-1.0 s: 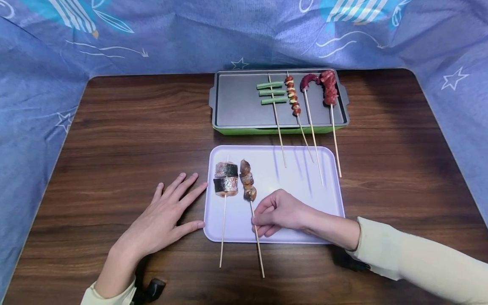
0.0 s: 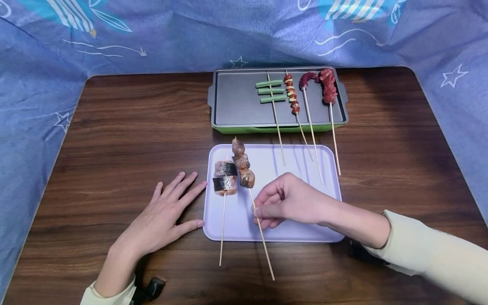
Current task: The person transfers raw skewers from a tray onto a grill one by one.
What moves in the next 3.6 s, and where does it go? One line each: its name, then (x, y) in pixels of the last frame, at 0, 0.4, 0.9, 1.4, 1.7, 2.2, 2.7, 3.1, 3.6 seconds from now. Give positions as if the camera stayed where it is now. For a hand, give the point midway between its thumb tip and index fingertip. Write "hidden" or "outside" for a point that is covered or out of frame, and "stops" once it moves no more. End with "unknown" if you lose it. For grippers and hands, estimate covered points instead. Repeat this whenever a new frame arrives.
brown meat chunk skewer: (246, 176) (250, 147) (259, 110) (252, 99) stops
right hand: (255, 215) (257, 184) (262, 142) (255, 124) (251, 123) (251, 119) (251, 119) (252, 121) (256, 120)

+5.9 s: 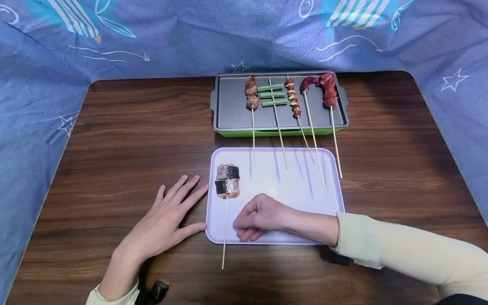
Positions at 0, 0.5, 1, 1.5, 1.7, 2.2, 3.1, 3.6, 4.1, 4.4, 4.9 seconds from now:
silver and black fish skewer: (227, 187) (227, 187) (228, 187) (229, 186) (231, 186) (237, 189) (236, 183) (231, 150) (232, 105) stops
right hand: (234, 230) (224, 231) (223, 231) (228, 229) (233, 227) (243, 229) (249, 232) (238, 195) (232, 148) (232, 135) (232, 132)

